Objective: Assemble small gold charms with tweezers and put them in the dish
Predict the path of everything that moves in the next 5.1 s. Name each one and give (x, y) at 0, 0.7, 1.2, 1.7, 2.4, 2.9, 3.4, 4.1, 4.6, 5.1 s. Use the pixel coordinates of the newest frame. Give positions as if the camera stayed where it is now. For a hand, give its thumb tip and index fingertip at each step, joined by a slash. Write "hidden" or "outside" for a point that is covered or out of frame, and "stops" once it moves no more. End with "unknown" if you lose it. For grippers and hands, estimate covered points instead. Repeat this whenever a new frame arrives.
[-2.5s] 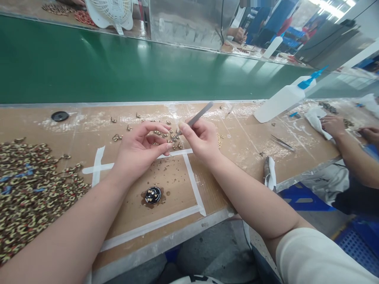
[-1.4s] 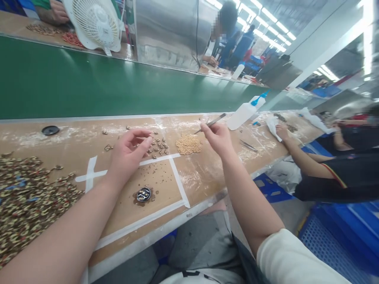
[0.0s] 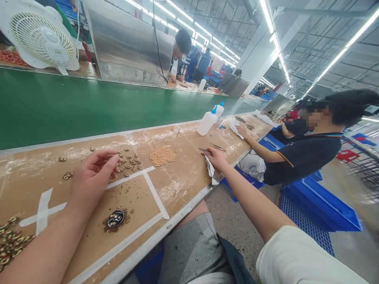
metal tweezers: (207, 151) (164, 146) (162, 141) (169, 142) (179, 144) (142, 150) (149, 149) (150, 146) (144, 150) (142, 152)
small gold and brown charm: (119, 155) hidden hidden hidden hidden (121, 160) (123, 160) (125, 165) (127, 169) (128, 172)
left hand: (118, 157)/(118, 155) (127, 161)/(130, 154) (118, 156)/(123, 157) (120, 157)/(121, 157) (122, 161)/(128, 163) (123, 159)/(122, 168) (124, 155)/(122, 162) (122, 159)/(118, 175) (128, 162)/(120, 182) (131, 165)/(126, 182)
right hand: (204, 153)/(204, 153) (156, 146)/(161, 150) (155, 140)/(149, 148) unknown

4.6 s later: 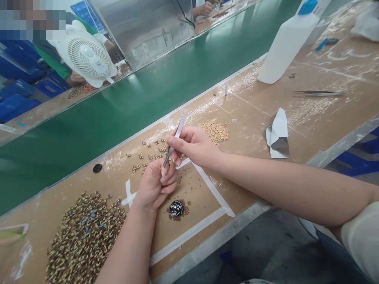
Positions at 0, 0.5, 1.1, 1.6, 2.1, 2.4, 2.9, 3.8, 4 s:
metal tweezers: (175, 140) (173, 143) (178, 138) (170, 190) (171, 195) (171, 197) (173, 145) (181, 132) (181, 132)
small gold and brown charm: (163, 166) (165, 169) (168, 163) (163, 158) (158, 154) (156, 151) (160, 152) stops
left hand: (158, 162)/(163, 178) (164, 163)/(169, 178) (158, 154)/(172, 163) (157, 154)/(155, 141) (159, 153)/(159, 143) (158, 151)/(158, 150) (163, 154)/(162, 147) (163, 156)/(161, 152) (164, 156)/(161, 152)
right hand: (162, 143)/(170, 149) (158, 145)/(169, 153) (166, 131)/(176, 145) (160, 213)/(170, 207) (163, 218)/(171, 212) (163, 220)/(172, 214) (165, 126)/(178, 144) (173, 122)/(182, 137) (172, 125)/(180, 137)

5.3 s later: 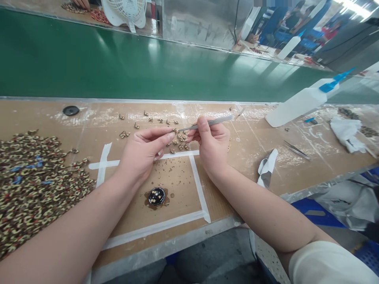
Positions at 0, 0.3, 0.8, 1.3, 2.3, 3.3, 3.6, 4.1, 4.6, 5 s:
metal tweezers: (204, 124) (205, 124) (205, 122) (198, 122) (193, 130) (208, 118) (208, 119) (207, 132) (212, 132) (213, 131)
small gold and brown charm: (175, 132) (175, 132) (176, 132) (118, 123) hidden hidden hidden hidden hidden hidden
small gold and brown charm: hidden hidden hidden hidden (41, 165) (83, 130) (160, 125) (171, 134) (174, 134) (174, 135)
left hand: (176, 136)/(172, 130) (176, 138)/(172, 131) (176, 137)/(173, 132) (118, 126)/(116, 126) (42, 169)/(32, 172) (100, 135)/(100, 130) (158, 128)/(158, 127) (174, 131)/(173, 142) (178, 133)/(173, 142) (180, 135)/(175, 140)
right hand: (199, 116)/(195, 127) (199, 115)/(194, 128) (205, 112)/(195, 123) (191, 116)/(186, 115) (198, 114)/(184, 129) (202, 109)/(205, 125) (202, 109)/(205, 126) (197, 130)/(191, 139) (198, 133)/(191, 137) (205, 127)/(195, 137)

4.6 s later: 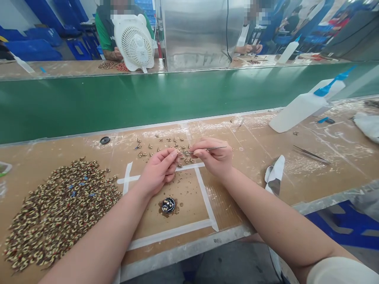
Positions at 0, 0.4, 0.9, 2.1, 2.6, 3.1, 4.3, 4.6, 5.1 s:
metal tweezers: (205, 149) (205, 148) (207, 147) (209, 148) (209, 150) (190, 162) (201, 142) (204, 137) (197, 150)
small gold and brown charm: (178, 151) (179, 152) (181, 153) (182, 156) (183, 157) (168, 145) (177, 150) (178, 149) (175, 151)
left hand: (181, 151)/(179, 158) (182, 153)/(181, 156) (183, 154)/(181, 158) (182, 157)/(179, 157) (183, 157)/(180, 157) (173, 148)/(169, 139) (181, 154)/(177, 145) (180, 151)/(175, 150) (180, 152)/(178, 150)
right hand: (193, 151)/(190, 154) (197, 146)/(193, 154) (200, 145)/(195, 154) (201, 146)/(194, 155) (199, 146)/(194, 155) (181, 160)/(183, 172) (207, 124)/(202, 141) (210, 121)/(207, 140) (196, 137)/(194, 153)

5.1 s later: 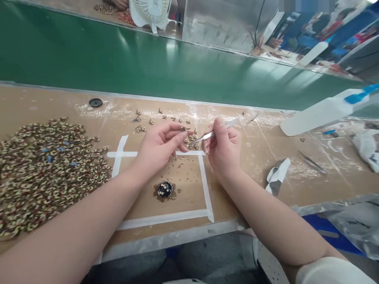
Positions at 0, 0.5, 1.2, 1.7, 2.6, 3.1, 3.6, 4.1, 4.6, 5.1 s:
metal tweezers: (213, 133) (225, 122) (223, 122) (219, 123) (217, 124) (218, 125) (218, 126) (218, 121) (228, 113) (226, 115)
small gold and brown charm: (184, 130) (190, 137) (188, 131) (186, 128) (186, 129) (186, 129) (185, 130) (181, 124) (152, 103) hidden
left hand: (190, 131)/(187, 130) (192, 136)/(188, 127) (190, 131)/(190, 138) (188, 129)/(185, 134) (188, 130)/(185, 132) (187, 130)/(185, 132) (187, 130)/(185, 133) (181, 126)/(181, 125) (153, 108)/(152, 106) (46, 149)/(42, 146)
right hand: (217, 116)/(207, 135) (233, 107)/(217, 124) (235, 104)/(215, 123) (224, 110)/(210, 126) (220, 111)/(206, 126) (219, 113)/(206, 127) (220, 114)/(205, 128) (228, 109)/(207, 119) (226, 105)/(218, 108) (228, 107)/(215, 107)

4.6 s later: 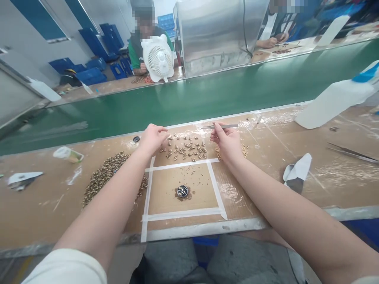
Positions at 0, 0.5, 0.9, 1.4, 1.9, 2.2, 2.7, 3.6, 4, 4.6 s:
metal tweezers: (220, 126) (217, 129) (216, 130) (217, 130) (218, 130) (219, 130) (216, 131) stops
left hand: (169, 134)/(169, 133) (118, 170)/(116, 169) (115, 173)/(112, 169) (110, 171)/(105, 177) (117, 175)/(112, 178) (103, 164)/(98, 176) (127, 174)/(120, 173) (123, 174)/(119, 175) unknown

